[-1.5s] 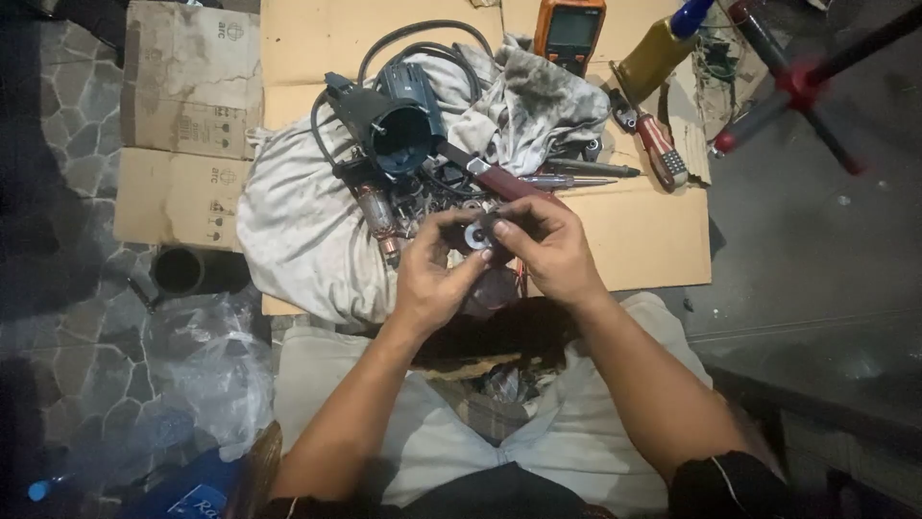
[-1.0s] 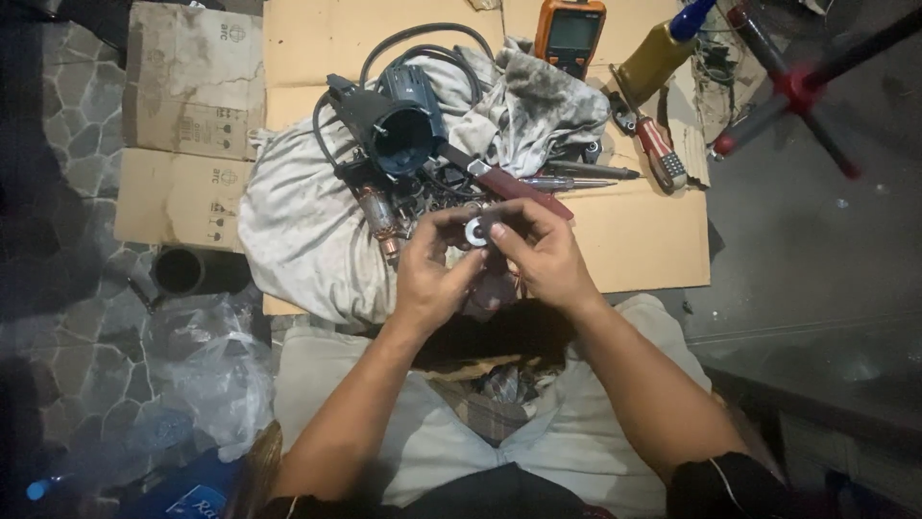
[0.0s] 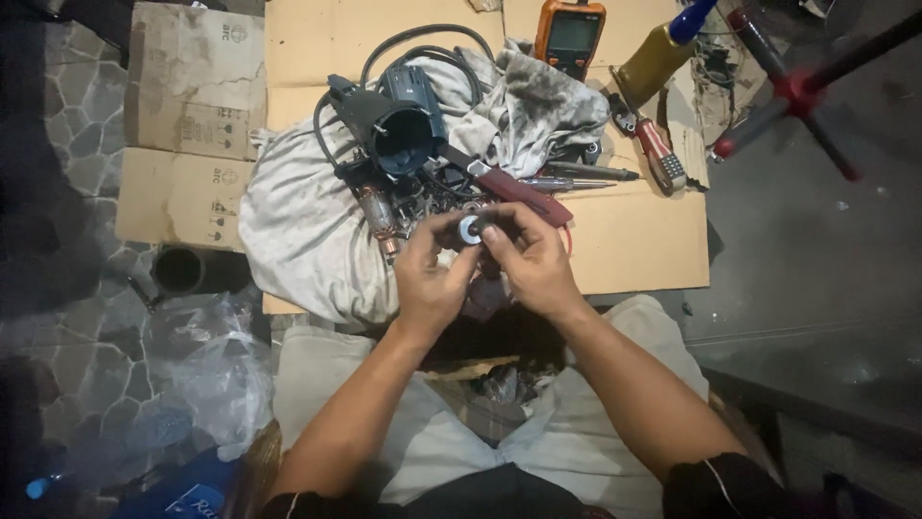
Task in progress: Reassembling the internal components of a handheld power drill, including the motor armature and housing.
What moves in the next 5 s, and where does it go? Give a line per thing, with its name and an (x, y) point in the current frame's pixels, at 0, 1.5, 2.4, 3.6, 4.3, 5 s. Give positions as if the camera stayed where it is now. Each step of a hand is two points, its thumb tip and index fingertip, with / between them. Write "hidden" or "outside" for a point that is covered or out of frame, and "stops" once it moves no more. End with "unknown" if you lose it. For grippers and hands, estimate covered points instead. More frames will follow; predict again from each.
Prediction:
small dark sandpaper strip: (487, 223) hidden hidden (515, 223) (493, 229) hidden
left hand: (482, 241)/(464, 215) (486, 245)/(468, 222) (484, 243)/(467, 220) (498, 255)/(482, 221) stops
right hand: (480, 231)/(473, 217) (495, 220)/(490, 217) (490, 220)/(488, 208) (520, 199)/(518, 196) (493, 227)/(491, 217) (495, 229)/(489, 215)

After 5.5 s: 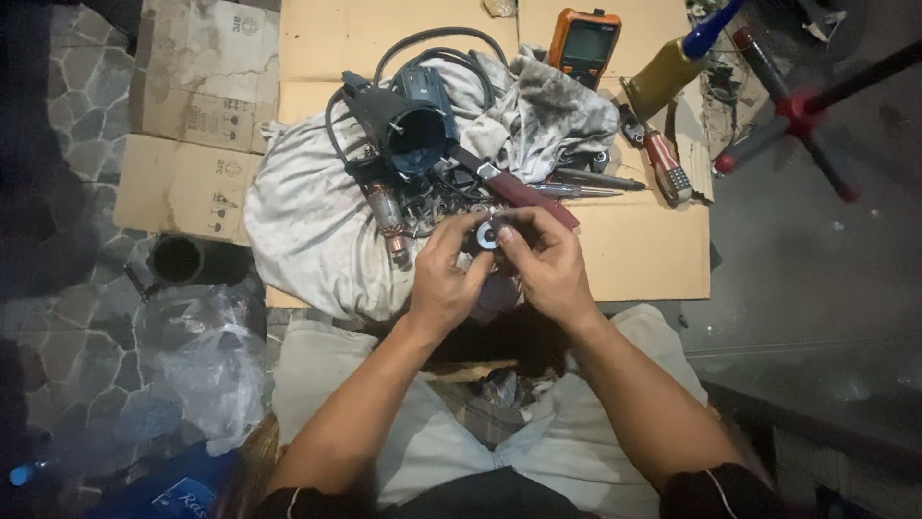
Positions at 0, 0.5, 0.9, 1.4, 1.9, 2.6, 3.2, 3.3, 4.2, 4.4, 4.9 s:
small dark sandpaper strip: hidden hidden hidden hidden hidden (501, 225) hidden hidden (525, 225) (520, 235) (505, 229)
right hand: (503, 233)/(497, 222) (500, 231)/(498, 219) (502, 231)/(499, 219) (501, 227)/(498, 220) (502, 227)/(500, 214) (493, 236)/(493, 217) (502, 223)/(505, 216) (504, 224)/(506, 217) (532, 203)/(531, 202) (524, 216)/(526, 213) (502, 231)/(505, 222)

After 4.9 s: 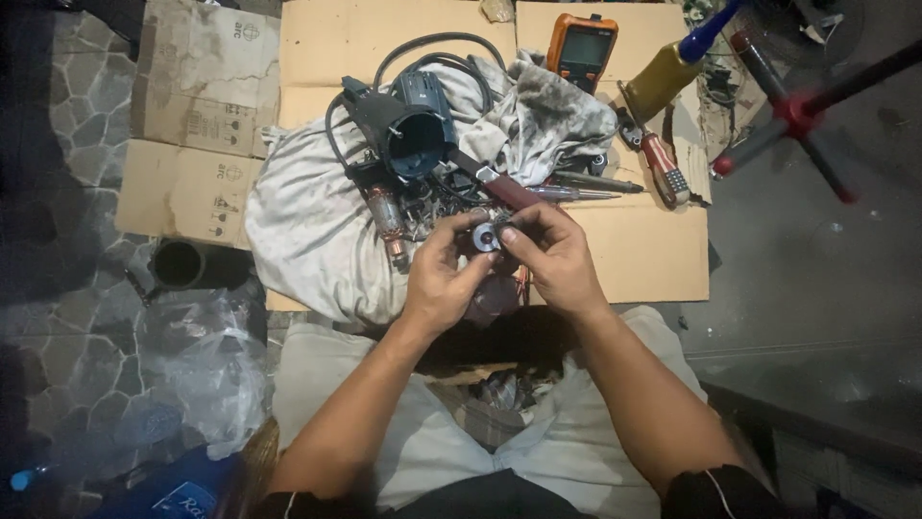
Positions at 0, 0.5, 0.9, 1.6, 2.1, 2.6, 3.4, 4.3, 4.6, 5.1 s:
right hand: (501, 234)/(504, 226) (500, 232)/(496, 222) (505, 230)/(505, 218) (501, 238)/(502, 218) (508, 229)/(506, 221) (509, 226)/(513, 219) (510, 225)/(512, 216) (518, 210)/(520, 205) (520, 224)/(523, 217) (505, 236)/(512, 223)

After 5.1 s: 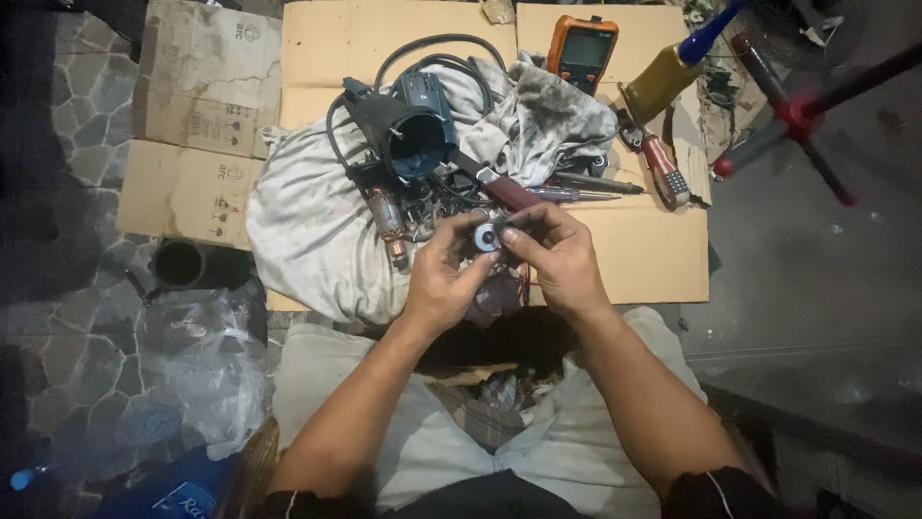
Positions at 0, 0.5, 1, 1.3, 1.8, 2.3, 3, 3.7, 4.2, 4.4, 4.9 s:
small dark sandpaper strip: (504, 231) (504, 227) (506, 222) (509, 220) (511, 220) (528, 238) (522, 242) (522, 238) (508, 238) (505, 239) (498, 239)
left hand: (499, 259)/(484, 222) (497, 253)/(488, 216) (496, 257)/(499, 218) (502, 260)/(500, 221) (505, 263)/(503, 226) (499, 254)/(478, 227) (495, 253)/(479, 219) (481, 240)/(481, 209) (470, 233)/(474, 214) (468, 229)/(473, 208) (482, 244)/(478, 219)
right hand: (504, 235)/(511, 222) (503, 237)/(505, 223) (510, 229)/(511, 219) (514, 226)/(518, 214) (514, 223)/(519, 217) (537, 211)/(536, 209) (526, 221)/(528, 215) (529, 229)/(532, 219) (515, 239)/(517, 227) (512, 237)/(515, 229) (496, 242)/(502, 230)

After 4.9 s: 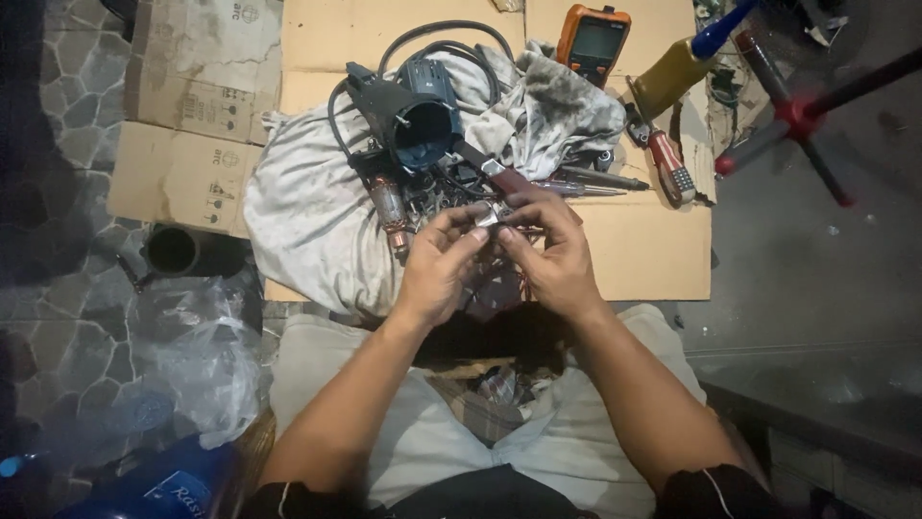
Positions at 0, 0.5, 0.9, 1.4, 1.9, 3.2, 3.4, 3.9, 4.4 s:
small silver cylindrical rotor with shaft: (487, 216) (488, 220) (493, 227) (491, 224) (490, 222) (500, 231) (489, 221) (491, 223) (499, 231)
left hand: (484, 235)/(480, 210) (493, 240)/(484, 217) (499, 244)/(489, 220) (494, 246)/(486, 224) (492, 242)/(483, 222) (505, 247)/(494, 226) (491, 242)/(483, 218) (493, 244)/(486, 223) (502, 246)/(495, 228)
right hand: (500, 233)/(506, 222) (502, 227)/(504, 215) (508, 224)/(517, 209) (509, 222)/(544, 180) stops

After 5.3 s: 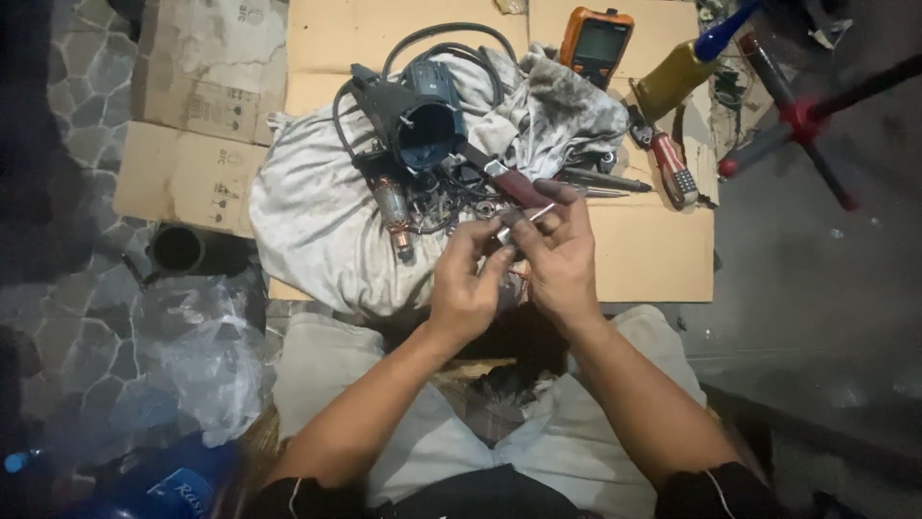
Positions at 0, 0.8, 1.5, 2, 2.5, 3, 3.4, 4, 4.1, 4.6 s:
small silver cylindrical rotor with shaft: (507, 234) (511, 234) (501, 231) (511, 238) (513, 239) (486, 219) (483, 220) (477, 217) (479, 219) (488, 223)
small dark sandpaper strip: (513, 219) (513, 218) (515, 223) (515, 219) (515, 218) (503, 232) (516, 231) (501, 285) stops
left hand: (510, 249)/(500, 228) (518, 258)/(506, 234) (506, 249)/(501, 228) (515, 253)/(504, 228) (516, 257)/(507, 233) (478, 229)/(480, 207) (491, 237)/(473, 208) (487, 238)/(467, 207) (489, 241)/(470, 208) (499, 247)/(473, 204)
right hand: (514, 221)/(543, 180) (519, 219)/(544, 181) (511, 229)/(541, 187) (513, 218)/(542, 180) (520, 222)/(543, 180) (511, 236)/(531, 191) (522, 221)/(526, 207) (515, 233)/(532, 183) (494, 246)/(501, 196) (489, 249)/(496, 209)

